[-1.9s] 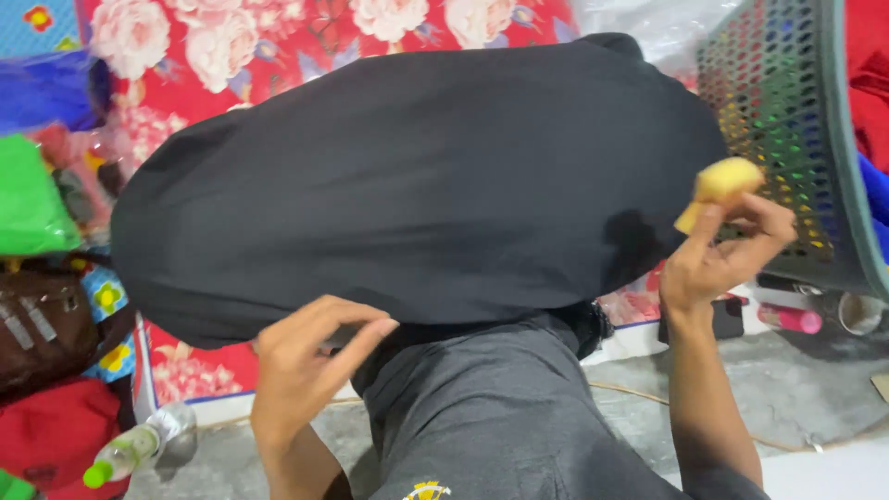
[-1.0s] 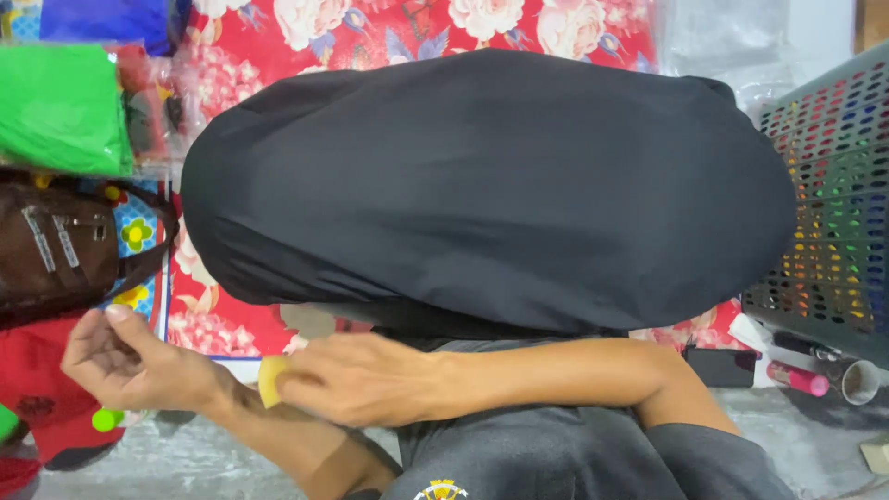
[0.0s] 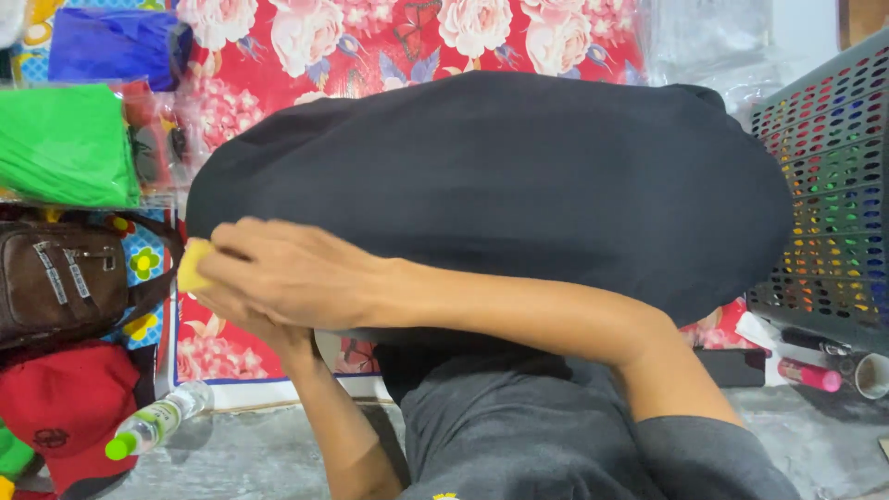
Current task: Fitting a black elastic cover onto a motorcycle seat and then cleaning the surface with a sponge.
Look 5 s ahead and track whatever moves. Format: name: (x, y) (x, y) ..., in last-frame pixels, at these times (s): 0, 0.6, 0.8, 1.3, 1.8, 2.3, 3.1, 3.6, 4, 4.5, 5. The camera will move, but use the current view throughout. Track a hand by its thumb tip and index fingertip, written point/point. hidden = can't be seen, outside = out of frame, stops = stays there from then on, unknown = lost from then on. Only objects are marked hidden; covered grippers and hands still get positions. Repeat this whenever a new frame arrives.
yellow sponge: (195, 264) (504, 85) (298, 126) (488, 28) (392, 55) (282, 85) (325, 302) (328, 307) (326, 283) (224, 292) (245, 210)
left hand: (255, 256)/(218, 243) (240, 260)/(205, 232) (240, 258)/(206, 231) (237, 265)/(205, 235) (234, 267)/(203, 239) (229, 270)/(197, 246) (151, 341)/(148, 337) (354, 354)/(315, 323) (339, 296)/(319, 294) (229, 301)/(220, 297) (243, 233)/(230, 217)
right hand: (236, 278)/(226, 267) (512, 98)/(516, 90) (320, 144)/(307, 131) (483, 38)/(501, 37) (443, 98)/(446, 93) (293, 101)/(295, 78) (341, 294)/(340, 294) (346, 325)/(332, 312) (415, 265)/(402, 248) (607, 225)/(628, 201) (658, 220)/(681, 210)

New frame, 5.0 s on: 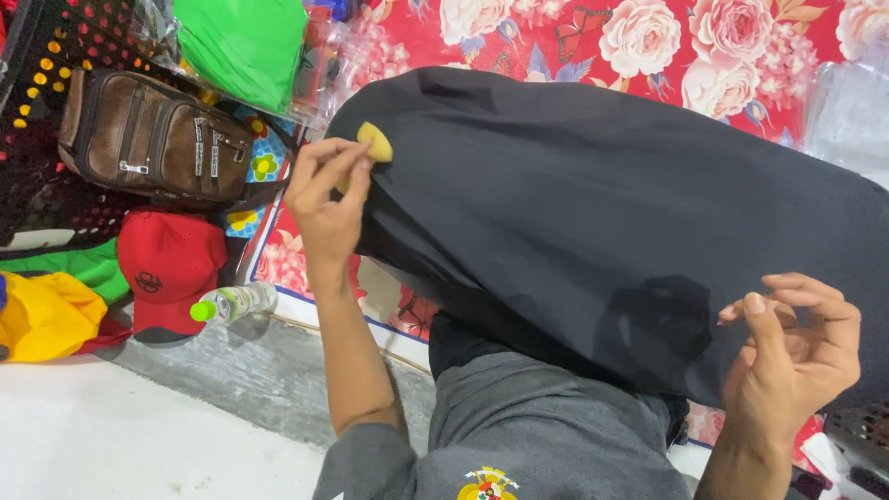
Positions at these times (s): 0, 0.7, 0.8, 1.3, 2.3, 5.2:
yellow sponge: (372, 144) (386, 120) (406, 112) hidden hidden hidden
left hand: (362, 164)/(359, 145) (374, 138)/(377, 116) (387, 124)/(395, 103) (334, 101)/(344, 89) (310, 117)/(316, 107) unknown
right hand: (761, 298)/(793, 296) (750, 294)/(778, 296) (750, 296)/(776, 299) (755, 302)/(782, 304) (751, 300)/(776, 306) (793, 382)/(799, 371)

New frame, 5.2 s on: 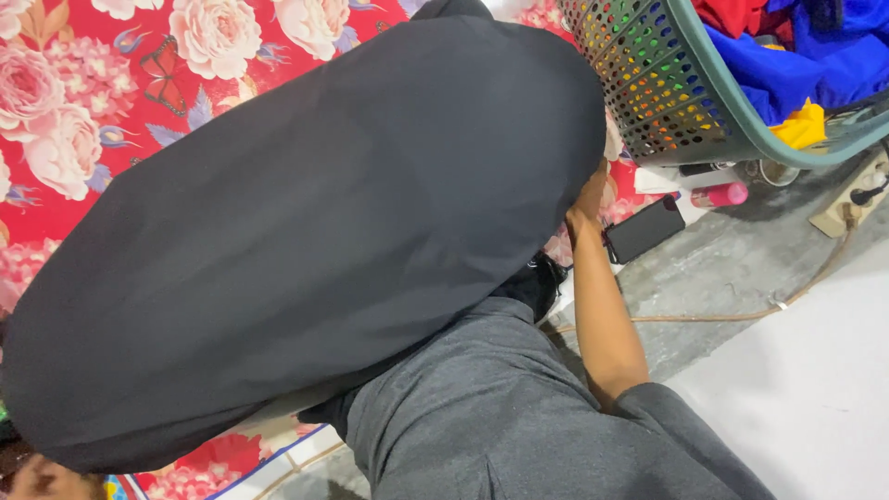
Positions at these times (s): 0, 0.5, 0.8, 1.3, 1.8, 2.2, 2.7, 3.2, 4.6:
green scouring pad: hidden (658, 157) (634, 142) (264, 248) (17, 424) (11, 460) outside outside outside
right hand: (576, 158)/(572, 147) (678, 152)/(674, 153) (646, 129)/(646, 112) (254, 255)/(240, 240) (29, 395)/outside (23, 445)/(22, 457) outside outside (24, 445)/(17, 436)

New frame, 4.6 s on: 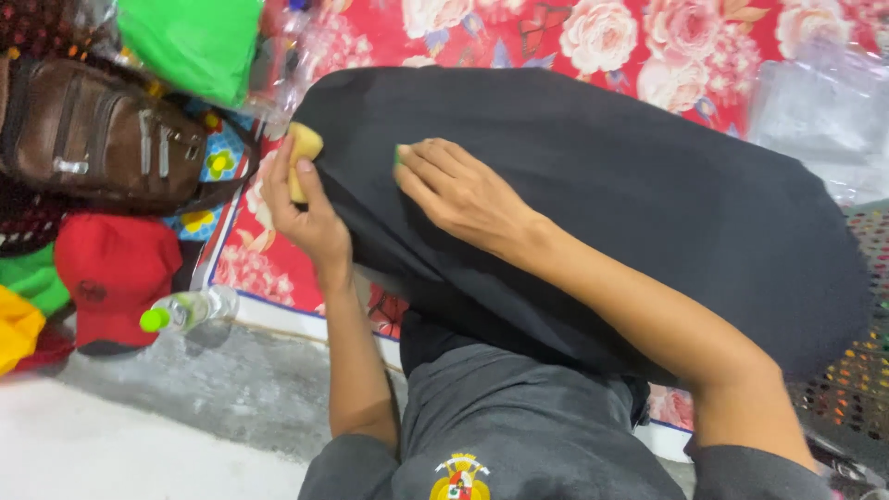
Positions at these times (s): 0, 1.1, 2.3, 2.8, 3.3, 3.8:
yellow sponge: (303, 153) (318, 159) hidden hidden (314, 160) (289, 170)
green scouring pad: (399, 156) (447, 150) (423, 142) (428, 147) (438, 164) (425, 176)
left hand: (307, 161)/(291, 138) (318, 169)/(309, 142) unknown
right hand: (407, 175)/(398, 163) (413, 185)/(418, 168) (392, 174)/(398, 171) (392, 186)/(398, 182) (406, 205)/(409, 182) (402, 219)/(404, 190)

